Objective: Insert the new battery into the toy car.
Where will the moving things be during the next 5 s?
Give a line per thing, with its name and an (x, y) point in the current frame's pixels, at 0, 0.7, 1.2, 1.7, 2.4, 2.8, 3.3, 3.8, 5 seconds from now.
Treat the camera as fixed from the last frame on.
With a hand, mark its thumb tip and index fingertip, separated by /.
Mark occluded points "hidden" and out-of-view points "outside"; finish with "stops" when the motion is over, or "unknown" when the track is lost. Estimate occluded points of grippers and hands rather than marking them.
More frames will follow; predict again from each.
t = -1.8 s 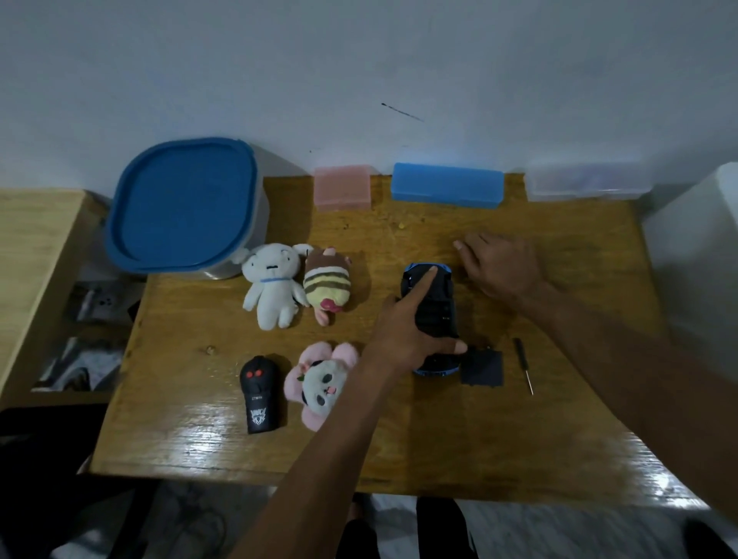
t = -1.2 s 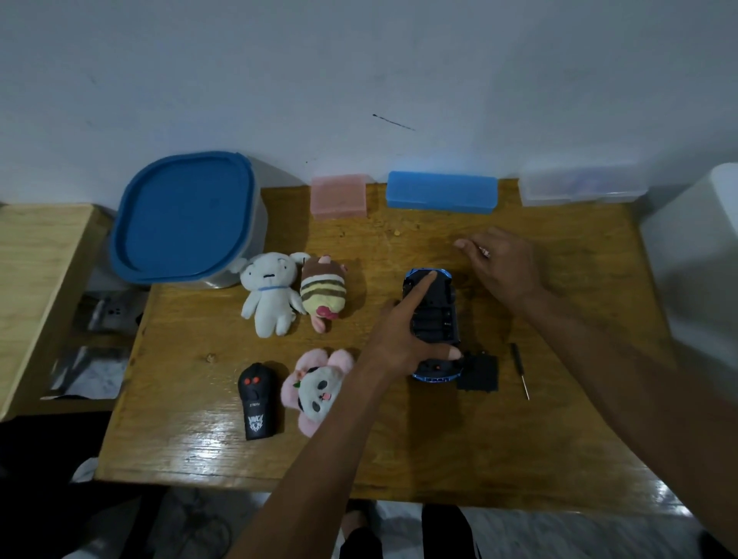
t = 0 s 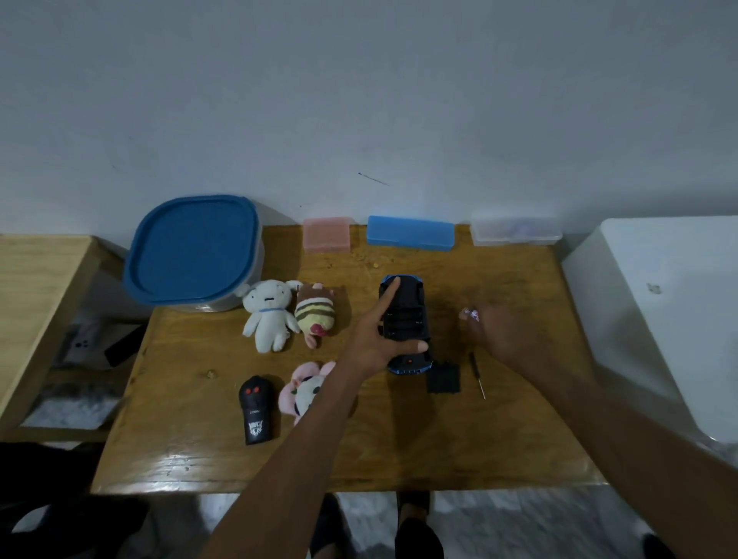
blue toy car: (405, 324) (389, 296) (388, 299) (391, 282) (390, 301) (393, 299) (395, 297) (394, 300) (395, 278)
blue and white batteries: (472, 315) (418, 276) (404, 283) (405, 271) (397, 280) (384, 295) (390, 287) (394, 286) (395, 278)
left hand: (422, 349)/(398, 282) (402, 323)/(381, 250) (400, 324)/(381, 256) (403, 310)/(389, 240) (402, 326)/(383, 256) (393, 342)/(386, 262) (398, 338)/(389, 256) (395, 339)/(384, 258) (398, 321)/(384, 240)
right hand: (464, 313)/(472, 319) (416, 269)/(413, 267) (402, 280)/(407, 287) (401, 267)/(406, 277) (392, 279)/(394, 259) (386, 299)/(381, 280) (399, 296)/(397, 292) (402, 282)/(398, 260) (411, 281)/(413, 287)

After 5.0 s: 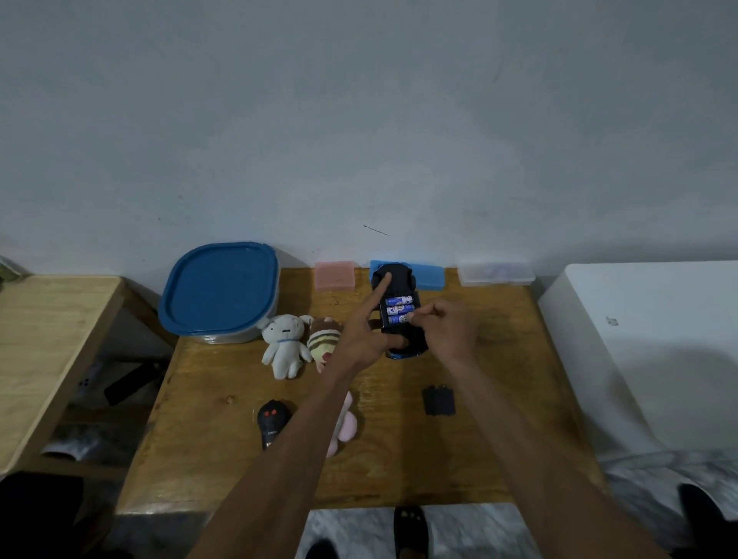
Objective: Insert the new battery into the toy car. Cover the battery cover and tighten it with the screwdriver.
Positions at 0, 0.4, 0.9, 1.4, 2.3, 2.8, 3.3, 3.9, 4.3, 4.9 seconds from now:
blue toy car: (399, 309) (404, 310) (399, 331) (396, 329) (400, 330) (411, 327) (412, 333) (405, 352) (409, 343) (411, 335)
blue and white batteries: (399, 309) (404, 309) (399, 330) (396, 327) hidden hidden hidden hidden hidden hidden
black battery cover: (438, 401) (438, 401) (438, 396) (439, 312) (400, 329) (410, 328) (413, 334) (408, 352) (411, 343) (412, 336)
small screwdriver: (470, 400) (470, 400) (470, 400) (470, 400) (470, 400) (470, 400) (470, 400) (464, 387) (464, 315) (434, 304)
left hand: (402, 345)/(390, 278) (409, 344)/(395, 278) (399, 364)/(389, 301) (395, 362)/(387, 296) (397, 364)/(393, 298) (410, 361)/(411, 300) (412, 364)/(413, 310) (408, 379)/(403, 331) (410, 373)/(407, 324) (412, 364)/(407, 314)
right hand: (412, 312)/(414, 316) (448, 329)/(444, 340) (430, 406)/(441, 389) (452, 302)/(451, 294) (412, 309)/(408, 305) (417, 308)/(418, 305) (434, 312)/(445, 318) (464, 390)/(463, 385) (463, 316)/(465, 314) (442, 298)/(443, 296)

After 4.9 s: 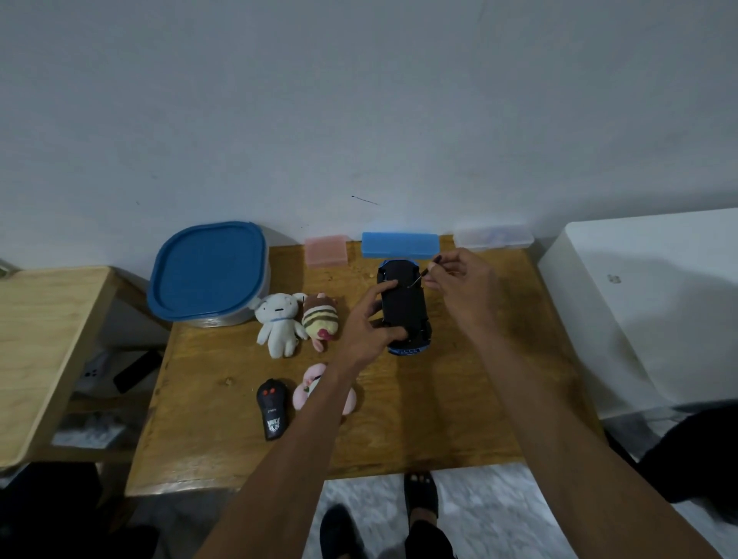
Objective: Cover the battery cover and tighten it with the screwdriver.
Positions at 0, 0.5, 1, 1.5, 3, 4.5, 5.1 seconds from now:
blue toy car: (404, 307) (401, 307) (402, 307) (404, 303) (421, 311) (441, 330) (454, 333)
black battery cover: (404, 307) (401, 307) (403, 306) (406, 303) (421, 311) hidden hidden
small screwdriver: (424, 272) (421, 266) (415, 264) (420, 260) (439, 264) (506, 271) (489, 280)
left hand: (406, 336)/(399, 285) (403, 337)/(396, 286) (406, 335)/(396, 287) (411, 331)/(399, 282) (422, 336)/(415, 291) (454, 334)/(447, 299) (460, 355)/(457, 316)
right hand: (434, 266)/(435, 264) (422, 267)/(425, 263) (415, 265)/(416, 256) (421, 256)/(428, 254) (430, 263)/(442, 251) (510, 260)/(522, 254) (487, 283)/(487, 288)

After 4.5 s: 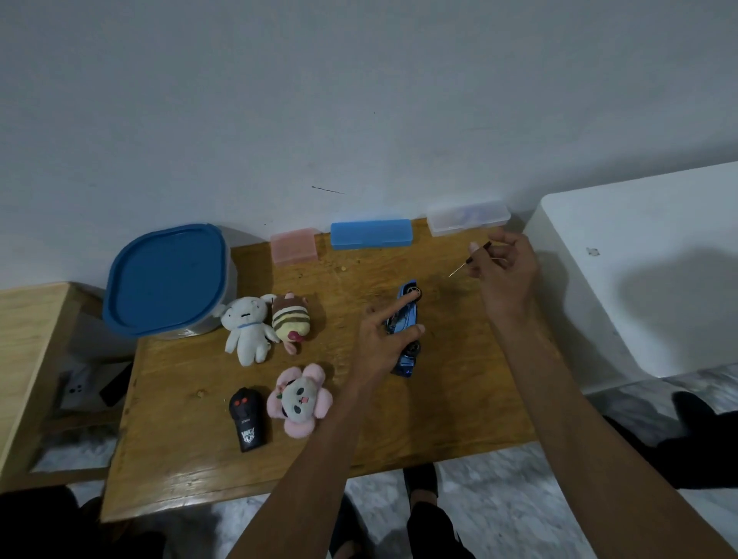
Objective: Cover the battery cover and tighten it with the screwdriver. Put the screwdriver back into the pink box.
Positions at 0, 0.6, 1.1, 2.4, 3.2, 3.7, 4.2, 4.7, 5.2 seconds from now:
blue toy car: (405, 328) (417, 327) (422, 328) (430, 334) stops
small screwdriver: (469, 259) (448, 269) (447, 253) hidden (296, 235) (292, 247) (300, 248) stops
left hand: (424, 327)/(415, 291) (437, 345)/(432, 305) (462, 348)/(445, 304) (283, 257)/(282, 238) (270, 254)/(260, 215) (272, 252)/(258, 211) (282, 247)/(263, 221) (280, 253)/(279, 246) (186, 236)/(174, 227)
right hand: (476, 245)/(489, 237) (456, 270)/(458, 275) (453, 269)/(453, 258) (302, 252)/(293, 238) (299, 235)/(300, 236) (293, 240)/(299, 237) (308, 236)/(303, 233) (307, 249)/(304, 245) (223, 239)/(231, 225)

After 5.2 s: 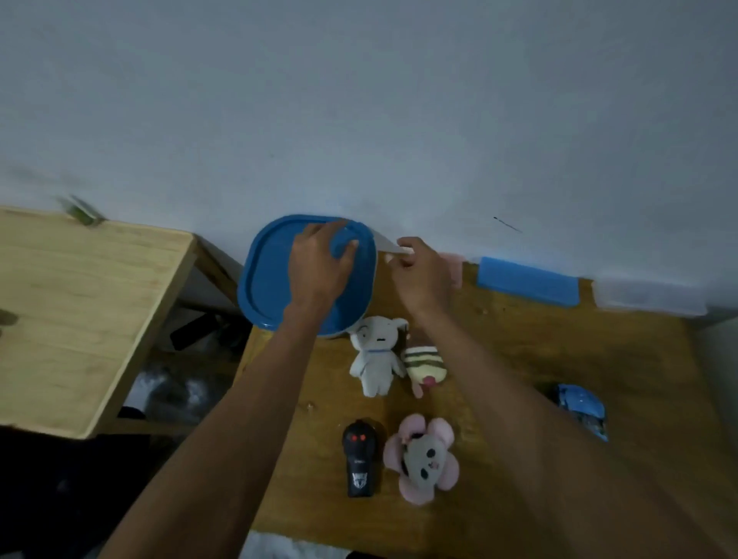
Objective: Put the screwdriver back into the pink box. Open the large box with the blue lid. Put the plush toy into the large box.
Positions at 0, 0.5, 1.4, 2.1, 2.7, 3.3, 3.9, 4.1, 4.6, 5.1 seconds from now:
large blue lid: (306, 274) (317, 274) (280, 335) (279, 450) (276, 456) stops
white dog plush: (377, 354) (377, 354) (377, 354) (377, 354) (383, 347) (396, 345) (339, 262) (304, 258) (310, 261) (303, 255)
brown striped plush: (424, 364) (424, 364) (424, 364) (424, 364) (425, 355) (437, 348) (396, 259) (348, 255) (340, 258) (345, 256)
left hand: (356, 240)/(340, 224) (296, 295)/(263, 253) (257, 392)/(210, 327) (259, 502)/(221, 435) (390, 382)/(371, 341) (407, 374)/(399, 327) (351, 292)/(328, 236) (308, 279)/(292, 233) (294, 269)/(303, 240) (337, 303)/(327, 281)
right hand: (391, 253)/(400, 238) (346, 289)/(369, 259) (305, 362)/(353, 304) (310, 491)/(340, 437) (423, 373)/(441, 336) (424, 368)/(443, 325) (387, 283)/(409, 227) (342, 279)/(355, 227) (334, 267)/(343, 232) (367, 273)/(383, 240)

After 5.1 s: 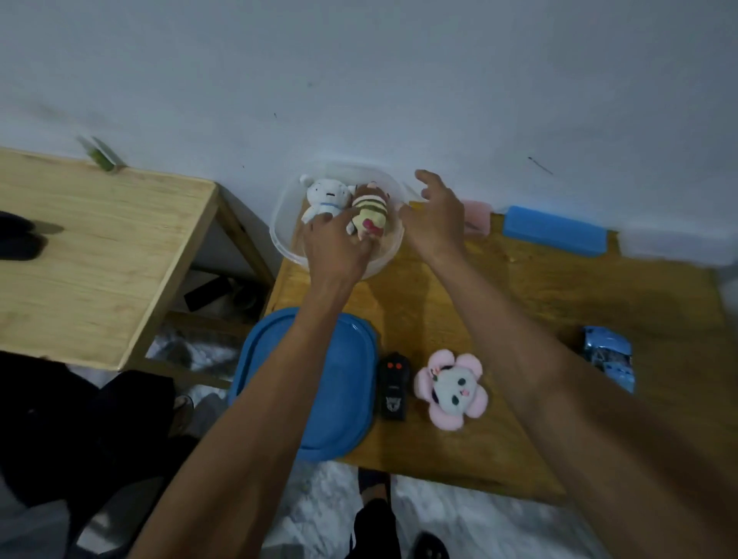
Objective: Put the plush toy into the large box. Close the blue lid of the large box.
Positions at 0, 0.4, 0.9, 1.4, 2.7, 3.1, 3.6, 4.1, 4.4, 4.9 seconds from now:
large blue lid: (306, 384) (306, 384) (306, 384) (306, 384) (306, 384) (306, 384) (306, 384) (321, 411) (335, 355) (335, 232)
pink flower plush: (451, 390) (451, 390) (453, 389) (463, 327) (361, 228) (357, 231) (360, 234) (360, 234) (360, 234) hidden
black remote control: (394, 386) (394, 386) (409, 381) (409, 324) (329, 217) (317, 222) (323, 239) (323, 239) (323, 239) hidden
left hand: (370, 236)/(358, 218) (419, 372)/(399, 338) (401, 401)/(403, 357) (438, 355)/(410, 299) (332, 240)/(327, 200) (337, 229)/(333, 216) (306, 294)/(284, 270) (316, 414)/(279, 362) (318, 375)/(269, 318) (323, 243)/(283, 202)
right hand: (401, 205)/(417, 174) (452, 348)/(464, 317) (447, 403)/(476, 356) (452, 343)/(486, 288) (354, 234)/(355, 196) (359, 223)/(368, 191) (370, 327)/(393, 303) (349, 406)/(376, 369) (370, 363)/(415, 307) (363, 242)/(403, 203)

